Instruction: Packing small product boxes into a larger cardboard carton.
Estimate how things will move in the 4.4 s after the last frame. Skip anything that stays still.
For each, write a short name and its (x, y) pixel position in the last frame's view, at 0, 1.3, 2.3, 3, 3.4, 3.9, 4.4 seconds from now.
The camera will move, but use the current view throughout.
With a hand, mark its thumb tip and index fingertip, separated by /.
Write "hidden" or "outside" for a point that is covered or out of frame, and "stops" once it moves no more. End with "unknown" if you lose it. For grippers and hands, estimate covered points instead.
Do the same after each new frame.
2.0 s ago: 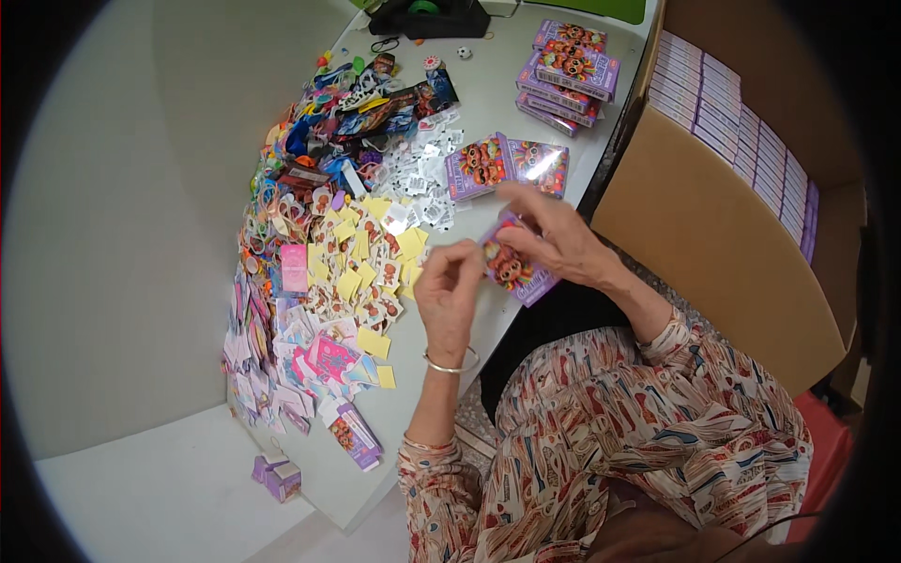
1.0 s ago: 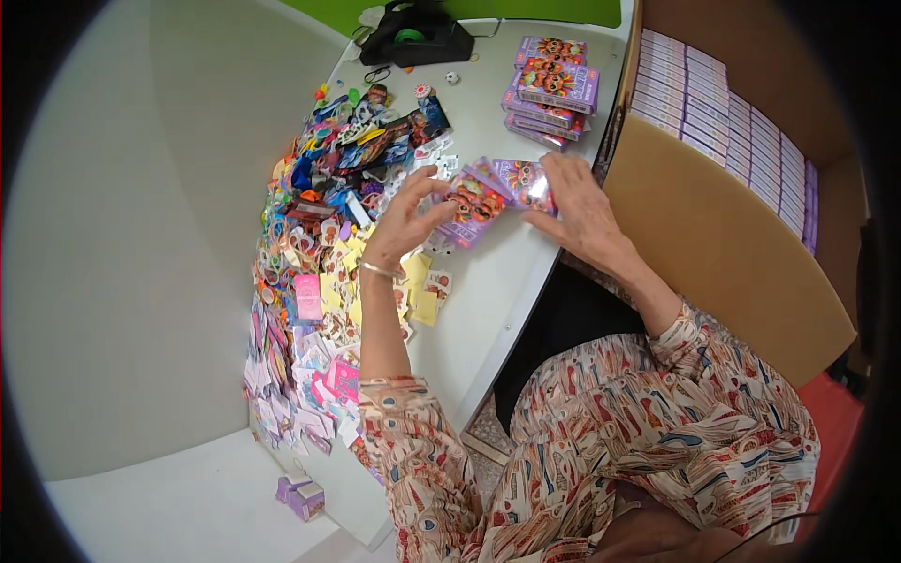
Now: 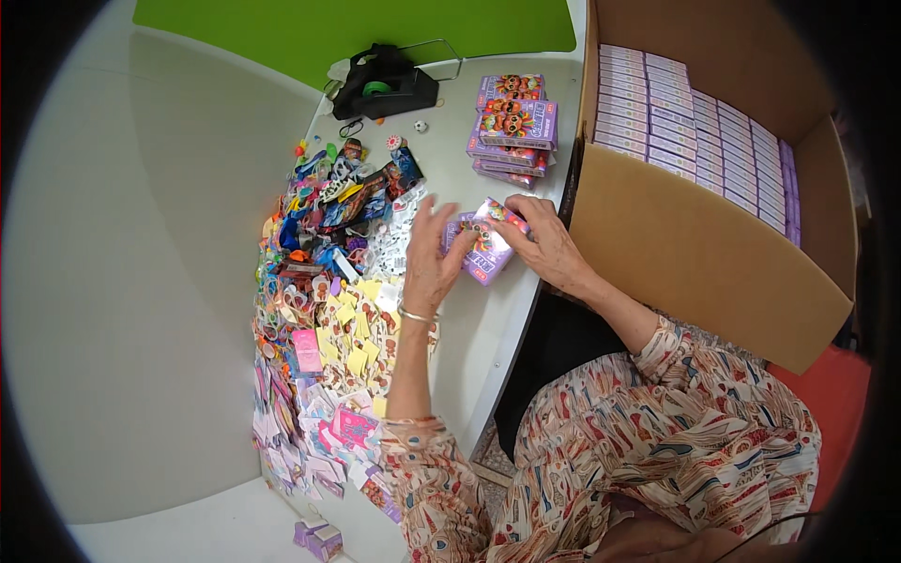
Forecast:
small purple product box: (486, 243) (476, 251) (498, 226) (500, 224) (501, 223) (488, 221) (488, 221)
small purple product box: (458, 231) (472, 232) hidden hidden (503, 204) (487, 201) (487, 201)
small purple product box: (505, 218) (472, 212) hidden hidden (495, 174) stops
small purple product box: (517, 122) (517, 122) (517, 122) (528, 113) (493, 93) (475, 301) (482, 310)
left hand: (474, 239)/(454, 213) (487, 265)/(439, 198) (530, 157)/(501, 92) (542, 144)/(534, 107) (493, 122)/(479, 94) (470, 304)/(466, 275) (477, 310)/(474, 282)
right hand: (500, 227)/(507, 206) (476, 279)/(486, 190) (509, 235)/(522, 186) (501, 253)/(512, 198) (506, 252)/(526, 193) (484, 265)/(474, 260) (486, 279)/(479, 272)

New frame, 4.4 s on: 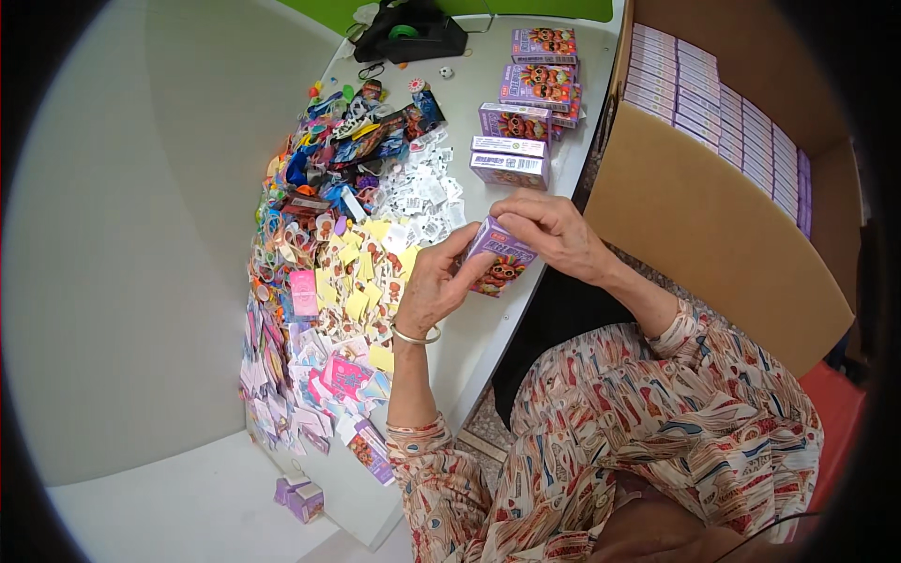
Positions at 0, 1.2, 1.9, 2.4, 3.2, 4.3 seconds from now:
small purple product box: (515, 121) (515, 121) (515, 121) (515, 121) (515, 121) (516, 139)
small purple product box: (497, 256) (486, 271) (498, 227) (506, 238) (507, 193) (501, 203)
left hand: (492, 256)/(490, 228) (480, 258)/(480, 232) (478, 242)/(474, 216) (491, 248)/(483, 207) (492, 189)/(467, 177) (504, 99)/(496, 102)
right hand: (505, 223)/(498, 217) (507, 258)/(503, 236) (533, 235)/(533, 196) (532, 243)/(522, 210) (518, 224)/(550, 144) (507, 218)/(558, 136)

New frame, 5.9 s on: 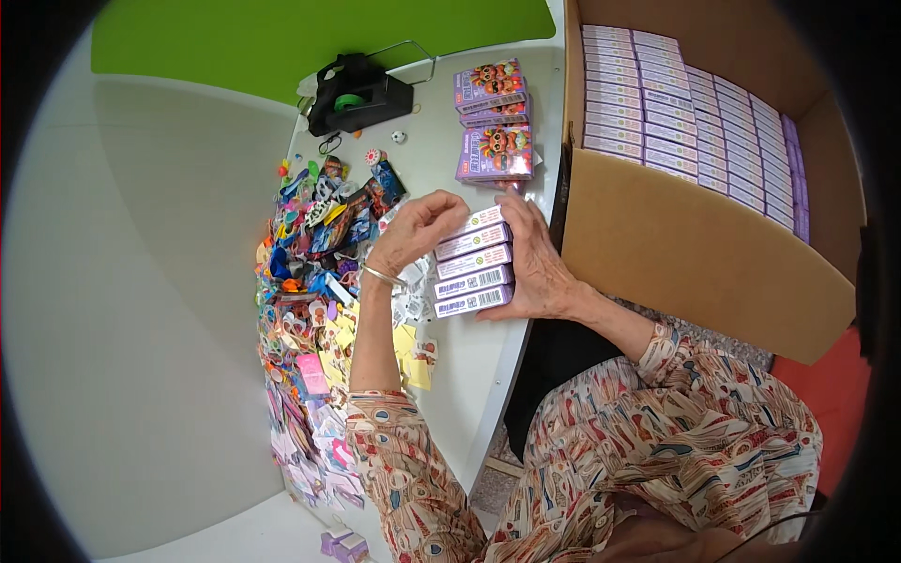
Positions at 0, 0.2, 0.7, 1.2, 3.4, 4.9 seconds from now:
small purple product box: (496, 152) (496, 152) (499, 174) (479, 183) (418, 298) (431, 316)
left hand: (466, 211)/(466, 212) (485, 161)/(470, 141) (474, 193)/(468, 158) (447, 206)/(447, 178) (422, 273)/(403, 225) (444, 291)/(419, 253)
right hand: (483, 311)/(506, 201) (485, 307)/(502, 208) (486, 307)/(502, 209) (485, 322)/(499, 210) (481, 241)/(446, 216) (475, 273)/(453, 236)

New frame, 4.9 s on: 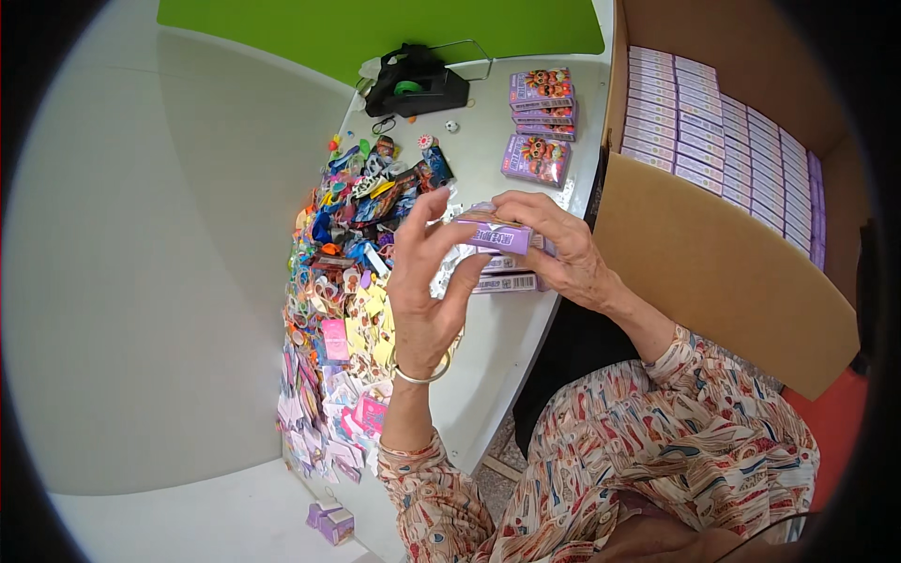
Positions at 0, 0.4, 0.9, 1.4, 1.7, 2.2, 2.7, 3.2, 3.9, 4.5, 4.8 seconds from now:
small purple product box: hidden hidden hidden hidden hidden (518, 222) (502, 233) stops
small purple product box: (494, 235) (505, 239) (504, 247) (507, 245) (507, 216) (519, 186) (503, 198) stops
small purple product box: (536, 159) (536, 159) (536, 159) (536, 159) (536, 159) (536, 159) (537, 158) (522, 162) (506, 179) stops
small purple product box: (541, 86) (541, 86) (541, 86) (541, 86) (541, 86) (541, 86) (541, 86) (541, 86) (541, 86) (494, 129) (500, 155)
left hand: (485, 258)/(469, 218) (493, 262)/(494, 230) (497, 267)/(491, 233) (501, 261)/(492, 230) (480, 247)/(464, 212) (493, 196)/(500, 175) (515, 167)/(513, 144) (517, 176)/(509, 150) (514, 120)/(497, 94) (505, 155)/(479, 109) (489, 160)/(485, 141)
right hand: (512, 251)/(497, 213) (515, 254)/(506, 204) (514, 259)/(503, 216) (517, 260)/(506, 229) (521, 237)/(508, 197) (545, 218)/(554, 171) (507, 243)/(520, 192) (510, 241)/(522, 192) (506, 238)/(539, 168) unknown

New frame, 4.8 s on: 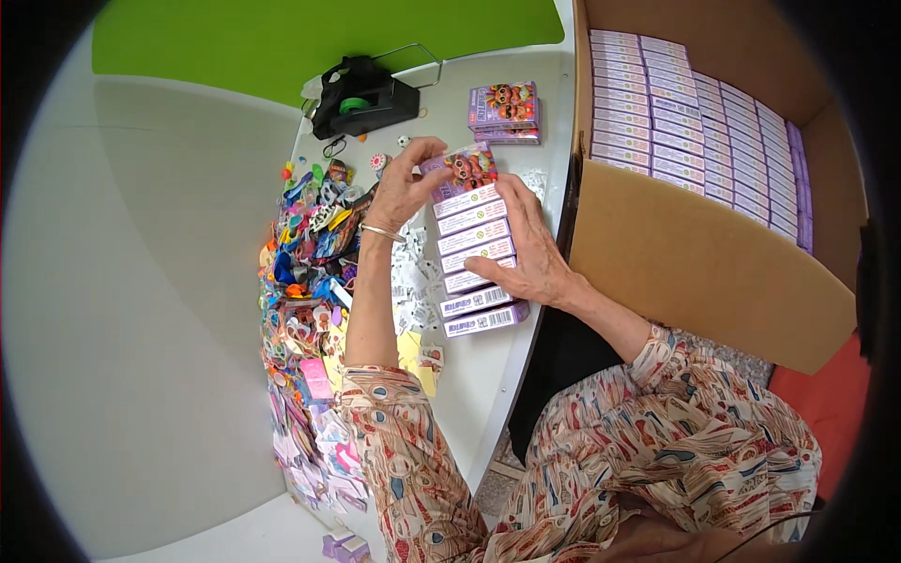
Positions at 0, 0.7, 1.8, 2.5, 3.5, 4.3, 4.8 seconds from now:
small purple product box: (477, 301) (489, 290) (479, 267) (462, 281) (758, 72) (699, 132) (689, 127)
small purple product box: (474, 279) (490, 268) (480, 249) (465, 265) (764, 68) (700, 121) (688, 117)
small purple product box: (476, 258) (487, 246) (482, 231) (468, 249) (769, 63) (699, 110) (686, 105)
small purple product box: (483, 321) (491, 312) (477, 287) (458, 302) (755, 80) (699, 143) (690, 139)
small purple product box: (473, 238) (482, 227) (481, 218) (470, 233) (780, 61) (700, 99) (687, 92)
small purple product box: (470, 220) (483, 207) (481, 202) (473, 217) (788, 58) (699, 88) (686, 81)
small purple product box: (467, 201) (480, 188) (479, 187) (473, 202) (785, 51) (696, 77) (685, 71)
small purple product box: (462, 169) (472, 175) (464, 185) (471, 199) hidden (704, 65) (695, 59)
left hand: (451, 174)/(444, 153) (475, 175)/(465, 170) (481, 308)/(448, 288) (464, 326)/(450, 309) (785, 115)/(751, 76) (721, 141)/(716, 157) (699, 130)/(701, 154)
right hand: (472, 265)/(503, 180) (490, 173)/(508, 142) (458, 158)/(477, 159) (489, 180)/(497, 180) unknown

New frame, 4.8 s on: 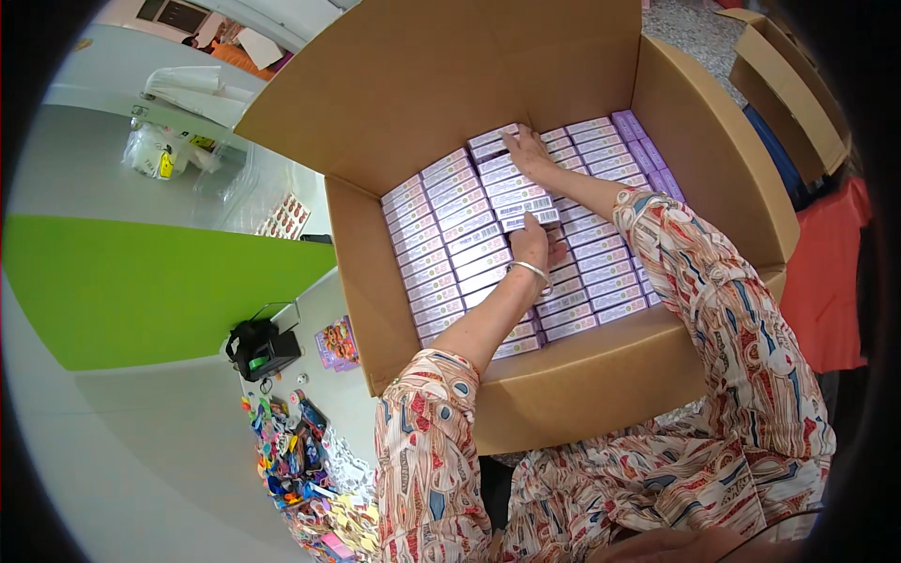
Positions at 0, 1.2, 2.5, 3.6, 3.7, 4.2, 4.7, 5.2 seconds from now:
small purple product box: (529, 220) (552, 208) hidden hidden hidden hidden hidden hidden
flat unfolded purple box: hidden hidden outside outside outside (405, 559) (398, 553) (403, 539)
left hand: (528, 210)/(547, 226) (540, 227)/(507, 188) outside (424, 548)/(386, 554) (412, 547)/(388, 547) (413, 535)/(416, 531) (397, 529)/(400, 520) (402, 540)/(387, 527)
right hand: (502, 131)/(521, 122) (508, 131)/(532, 115) (422, 560)/(399, 548) (419, 534)/(424, 526) (418, 533)/(425, 523) (414, 529)/(414, 519) (441, 527)/(401, 503) (432, 523)/(419, 507)

